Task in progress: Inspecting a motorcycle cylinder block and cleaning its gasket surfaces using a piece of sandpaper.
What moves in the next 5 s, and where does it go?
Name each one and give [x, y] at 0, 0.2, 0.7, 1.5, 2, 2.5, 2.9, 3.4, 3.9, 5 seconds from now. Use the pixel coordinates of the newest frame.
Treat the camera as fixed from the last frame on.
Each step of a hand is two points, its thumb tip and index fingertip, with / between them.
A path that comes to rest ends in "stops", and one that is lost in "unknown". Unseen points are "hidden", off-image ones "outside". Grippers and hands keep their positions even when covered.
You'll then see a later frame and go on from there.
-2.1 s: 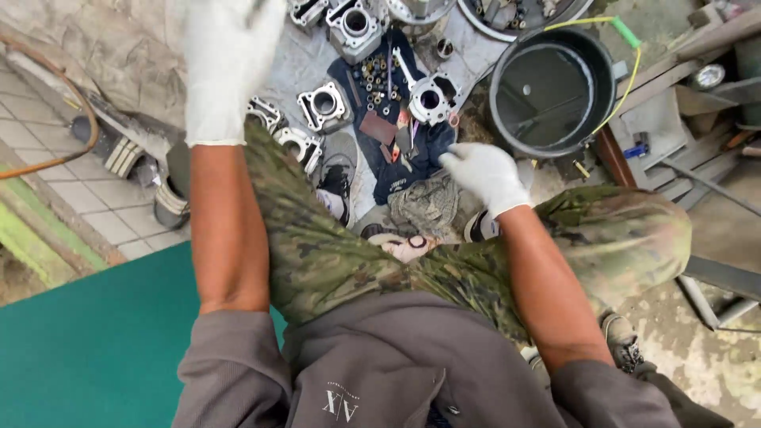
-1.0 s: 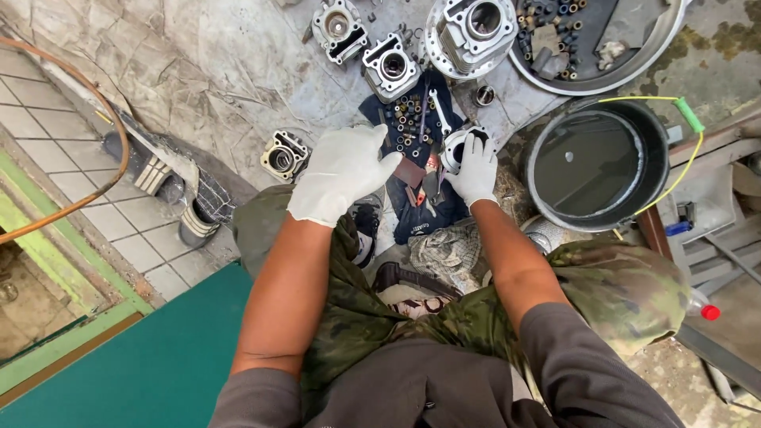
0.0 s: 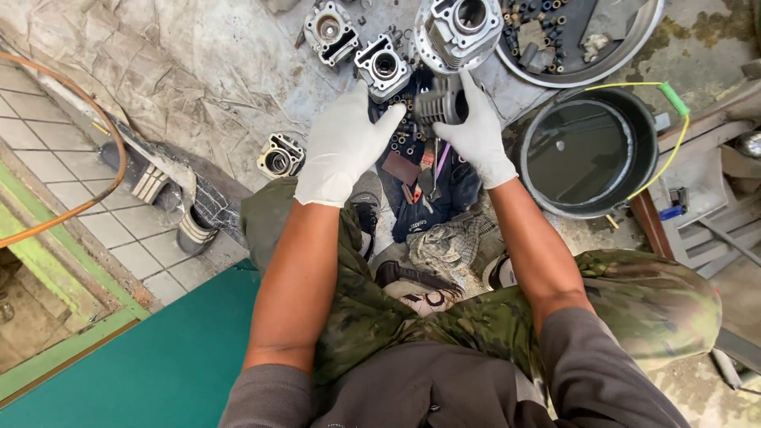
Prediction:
silver finned motorcycle cylinder block: [442, 105] [430, 96] [399, 139] [297, 87] [354, 74] [326, 67] [327, 208] [369, 266] [364, 265] [348, 267]
small grey piece of sandpaper: [426, 181] [426, 181] [424, 179] [420, 176] [427, 164] [434, 151] [481, 150] [431, 273] [419, 277] [376, 280]
left hand: [402, 104]/[363, 81] [423, 88]/[392, 67] [313, 128]/[376, 91] [242, 95]/[316, 52] [254, 63]/[312, 10] [306, 116]/[362, 88] [325, 189]/[370, 175] [318, 235]/[341, 234] [341, 265]/[332, 264] [346, 286]/[291, 227]
right hand: [439, 129]/[466, 69] [429, 142]/[456, 43] [392, 208]/[359, 162] [411, 184]/[422, 184] [417, 177]/[421, 181] [447, 149]/[448, 146] [516, 126]/[500, 118] [438, 262]/[438, 251] [401, 271]/[409, 251] [370, 328]/[375, 282]

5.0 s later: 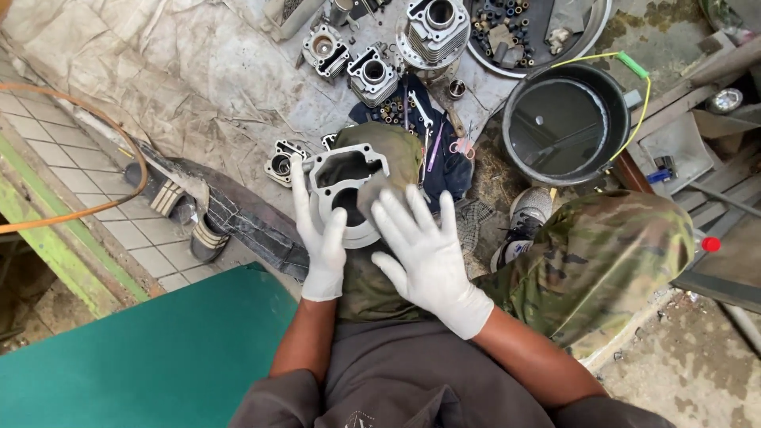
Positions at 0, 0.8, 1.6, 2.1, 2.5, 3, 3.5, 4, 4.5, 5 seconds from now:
small grey piece of sandpaper: [373, 194] [382, 183] [385, 183] [369, 170] [356, 169] [364, 172] stops
left hand: [346, 204]/[296, 153] [357, 202]/[304, 154] [355, 200]/[304, 149] [337, 194]/[286, 146] [333, 196]/[286, 152] [362, 247]/[289, 156] [347, 244]/[288, 162] [371, 249]/[298, 160] [376, 224]/[280, 182] [383, 248]/[286, 151]
right hand: [372, 250]/[373, 203] [367, 256]/[380, 192] [363, 255]/[382, 191] [350, 253]/[367, 185] [358, 235]/[357, 185] [349, 258]/[362, 185] [355, 254]/[358, 188] stops

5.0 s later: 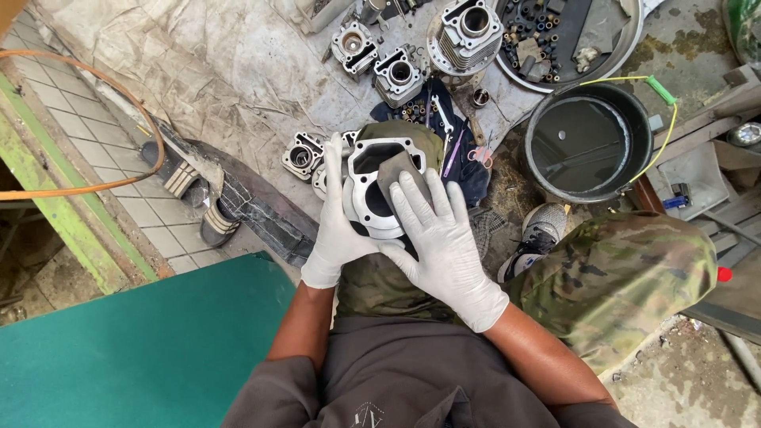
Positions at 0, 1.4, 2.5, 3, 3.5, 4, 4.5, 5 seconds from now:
small grey piece of sandpaper: [397, 174] [405, 157] [402, 198] [403, 167] [419, 151] [428, 187] [429, 153] [429, 160]
left hand: [410, 249]/[325, 145] [399, 233]/[338, 146] [396, 233]/[341, 158] [409, 230]/[341, 155] [404, 232]/[342, 156] [410, 230]/[344, 155] [406, 223]/[346, 157] [407, 223]/[345, 158]
right hand: [379, 251]/[394, 189] [377, 243]/[402, 176] [379, 276]/[400, 207] [375, 251]/[402, 183] [386, 232]/[419, 167] [389, 250]/[424, 191] [391, 226]/[427, 169] [388, 231]/[426, 172]

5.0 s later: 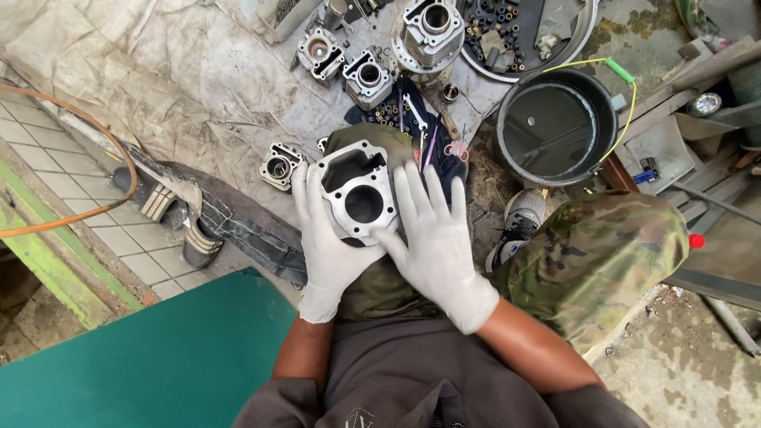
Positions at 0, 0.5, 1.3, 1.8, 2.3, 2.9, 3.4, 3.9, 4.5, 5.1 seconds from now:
small grey piece of sandpaper: [401, 162] [407, 184] [412, 171] [400, 157] [405, 185] [407, 158] [406, 180] [404, 172] [405, 186] [405, 154]
left hand: [385, 226]/[315, 168] [391, 231]/[311, 167] [383, 236]/[297, 172] [390, 230]/[316, 170] [386, 232]/[318, 160] [390, 230]/[323, 154] [388, 233]/[321, 161] stops
right hand: [367, 236]/[399, 174] [374, 253]/[404, 193] [404, 203]/[401, 170] [375, 225]/[394, 168] [384, 248]/[400, 188] [382, 229]/[404, 170] [378, 246]/[402, 185] [376, 243]/[400, 183] [375, 252]/[401, 191] [377, 222]/[401, 164]

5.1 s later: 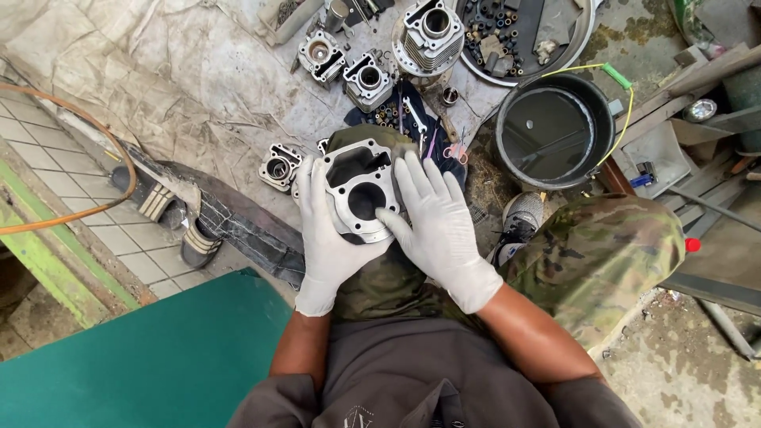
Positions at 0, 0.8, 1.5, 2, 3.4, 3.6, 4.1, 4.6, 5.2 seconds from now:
small grey piece of sandpaper: [404, 155] [402, 167] [382, 152] [380, 181] [388, 191] [389, 212] [377, 228] [395, 212] [393, 217]
left hand: [388, 228]/[320, 162] [389, 227]/[316, 163] [389, 228]/[316, 167] [378, 230]/[315, 165] [392, 229]/[307, 170] stops
right hand: [376, 223]/[400, 165] [370, 238]/[394, 179] [359, 230]/[376, 169] [361, 257]/[376, 192] [374, 271]/[384, 210] [375, 275]/[383, 225] [395, 256]/[380, 240] [395, 258]/[391, 224] [391, 262]/[388, 230]

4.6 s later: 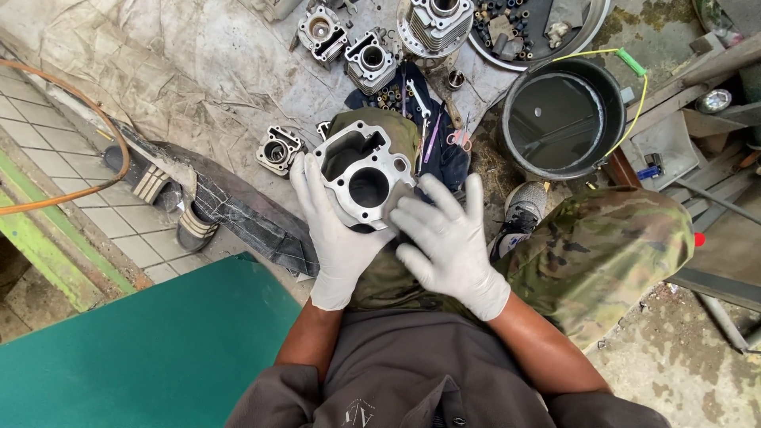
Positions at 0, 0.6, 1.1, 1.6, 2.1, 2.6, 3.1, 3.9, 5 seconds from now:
silver finned motorcycle cylinder block: [363, 176] [363, 178] [357, 176] [359, 177] [360, 179] [355, 181] [341, 183] [276, 208] [265, 205]
small grey piece of sandpaper: [397, 201] [394, 206] [381, 200] [390, 152] [389, 189] [404, 168] [373, 195] [456, 160] [456, 166]
left hand: [401, 210]/[310, 155] [398, 211]/[309, 156] [396, 213]/[305, 156] [399, 212]/[312, 157] [394, 222]/[314, 152] [396, 225]/[303, 152] [376, 227]/[289, 155] [327, 241]/[212, 188] [302, 233]/[197, 190]
right hand: [396, 249]/[392, 214] [392, 253]/[389, 219] [376, 269]/[383, 209] [375, 229]/[391, 166] [401, 228]/[396, 201] [417, 213]/[416, 173] [386, 219]/[382, 194] [443, 176]/[443, 174] [394, 187]/[400, 181]

